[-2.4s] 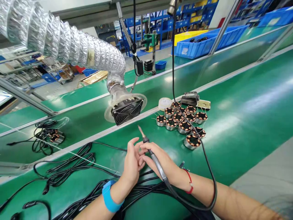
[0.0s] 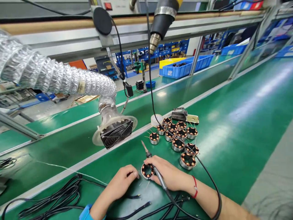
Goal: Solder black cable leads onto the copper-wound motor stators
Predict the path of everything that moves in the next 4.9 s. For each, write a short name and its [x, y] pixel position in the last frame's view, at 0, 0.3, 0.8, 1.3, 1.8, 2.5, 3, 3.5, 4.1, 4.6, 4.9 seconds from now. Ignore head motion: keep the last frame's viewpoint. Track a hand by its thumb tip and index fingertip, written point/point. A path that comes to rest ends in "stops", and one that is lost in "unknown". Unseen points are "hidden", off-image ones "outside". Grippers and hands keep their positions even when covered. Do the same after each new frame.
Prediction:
soldering iron: [158, 174] [157, 176] [158, 171] [155, 173] [154, 177] [166, 168] [160, 172] [155, 174] [155, 178] [154, 178] [160, 171]
black power cable: [57, 200] [57, 200] [57, 200] [57, 200] [57, 200] [56, 209] [57, 210] [55, 208] [55, 208] [61, 202] [63, 199]
thin solder wire: [78, 172] [77, 175] [76, 170] [72, 175] [77, 176] [78, 165] [77, 171] [76, 176] [82, 168] [84, 165] [83, 164]
left hand: [138, 170]/[138, 179] [141, 169]/[139, 178] [140, 171]/[137, 176] [140, 165]/[140, 171] [142, 170]/[143, 179] [137, 181]/[135, 185] [138, 177]/[138, 170] [134, 174]/[129, 162] [141, 174]/[140, 185] [140, 175]/[137, 180] [134, 166]/[133, 169]
right hand: [154, 176]/[145, 165] [152, 178]/[144, 167] [151, 174]/[146, 163] [149, 175]/[144, 164] [147, 175]/[142, 165] [152, 164]/[148, 153] [141, 169]/[142, 156] [138, 176]/[140, 159] [140, 175]/[142, 162] [140, 173]/[139, 162] [146, 164]/[142, 155]

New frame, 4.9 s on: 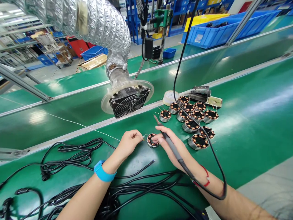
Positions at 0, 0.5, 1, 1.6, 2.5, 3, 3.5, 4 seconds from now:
soldering iron: [173, 147] [182, 157] [182, 156] [182, 156] [160, 148] [160, 148] [163, 147] [163, 147]
black power cable: [76, 155] [82, 149] [84, 147] [83, 148] [78, 155] [76, 157] [76, 158] [79, 157]
thin solder wire: [92, 129] [97, 128] [98, 128] [98, 129] [95, 129] [94, 132] [96, 128] [95, 136]
right hand: [158, 139]/[154, 129] [163, 147]/[160, 144] [162, 146]/[160, 143] [162, 145]/[160, 142] [150, 140]/[146, 132] [151, 139]/[148, 130] stops

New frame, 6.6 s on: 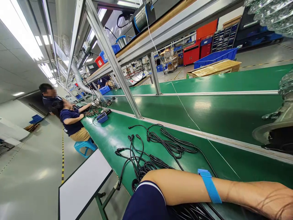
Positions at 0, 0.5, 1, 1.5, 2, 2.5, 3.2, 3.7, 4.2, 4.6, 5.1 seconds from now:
black power cable: hidden hidden [173, 143] [204, 150] [218, 156] [217, 157] [210, 154] [207, 153] stops
thin solder wire: hidden hidden [209, 141] [222, 143] [237, 151] [236, 151] [231, 148] [228, 148] [239, 143] [236, 143] [231, 144]

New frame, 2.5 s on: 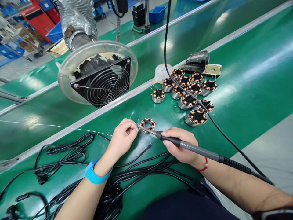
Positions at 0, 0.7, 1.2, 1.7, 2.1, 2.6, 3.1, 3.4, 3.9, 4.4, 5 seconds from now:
soldering iron: [195, 149] [161, 137] [159, 139] [159, 139] [159, 139] [158, 134] [187, 153] [201, 169] [201, 164] [199, 161] [177, 146]
black power cable: [69, 153] [61, 158] [59, 160] [56, 163] [55, 163] [60, 160] [63, 158] [66, 157] [70, 155] [70, 155] [67, 157]
thin solder wire: [82, 130] [78, 131] [76, 134] [76, 123] [74, 124] [76, 127] [81, 132] [84, 132] [87, 132] [88, 132] [85, 132]
left hand: [137, 129]/[136, 133] [136, 129]/[136, 133] [138, 129]/[137, 134] [137, 131]/[143, 132] [137, 133]/[140, 136] stops
right hand: [164, 139]/[161, 137] [147, 130]/[139, 121] [146, 130]/[141, 122] [145, 131]/[140, 123] [145, 131]/[139, 123] [147, 127]/[140, 122] [160, 136]/[153, 128] [168, 149]/[167, 147] [168, 148]/[167, 146] [167, 146]/[167, 143] [153, 133]/[145, 123]

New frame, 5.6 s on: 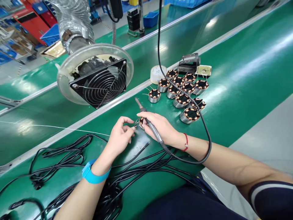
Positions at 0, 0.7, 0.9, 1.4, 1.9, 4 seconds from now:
soldering iron: [154, 130] [154, 132] [154, 132] [154, 131] [153, 132] [188, 138]
copper-wound motor stator: [143, 123] [143, 125] [142, 125] [142, 124] [141, 125] [118, 116]
thin solder wire: [81, 130] [71, 140] [71, 137] [72, 139] [74, 138] hidden
left hand: [137, 127]/[134, 125] [138, 125]/[136, 129] [141, 124]/[140, 127] [141, 124]/[137, 129] [140, 122]/[138, 126] [151, 131]/[142, 133]
right hand: [145, 124]/[137, 116] [145, 130]/[137, 119] [145, 130]/[136, 119] [144, 128]/[137, 119] [143, 128]/[136, 120] [179, 130]/[173, 123]

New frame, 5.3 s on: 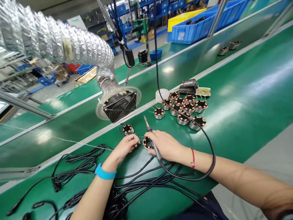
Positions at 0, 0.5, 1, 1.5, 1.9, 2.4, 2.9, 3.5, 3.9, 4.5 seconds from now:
soldering iron: [155, 147] [158, 146] [156, 147] [158, 142] [163, 138] [168, 142] [166, 142] [163, 144] [162, 144] [174, 140]
copper-wound motor stator: [148, 142] [149, 143] [149, 144] [150, 140] [153, 136] [151, 136] stops
black power cable: [134, 174] [134, 174] [134, 174] [134, 174] [138, 156] [140, 155] [140, 154] [140, 155] [139, 155] [132, 146]
thin solder wire: [85, 144] [87, 145] [91, 144] [92, 147] [98, 131] [99, 142] [100, 142] [100, 140] [99, 147] [98, 142]
left hand: [142, 139]/[137, 143] [143, 137]/[142, 143] [143, 134]/[142, 141] [150, 143]/[148, 150] [147, 152]/[149, 154] [150, 148]/[153, 153] [151, 149]/[153, 152] [148, 141]/[146, 147] [149, 143]/[149, 149] [141, 136]/[141, 140]
right hand: [150, 151]/[146, 138] [152, 147]/[145, 139] [152, 152]/[144, 140] [152, 146]/[146, 136] [156, 140]/[149, 129] [155, 142]/[152, 132] [154, 142]/[151, 133] [151, 144]/[149, 133] [150, 143]/[150, 135] [156, 135]/[151, 128]

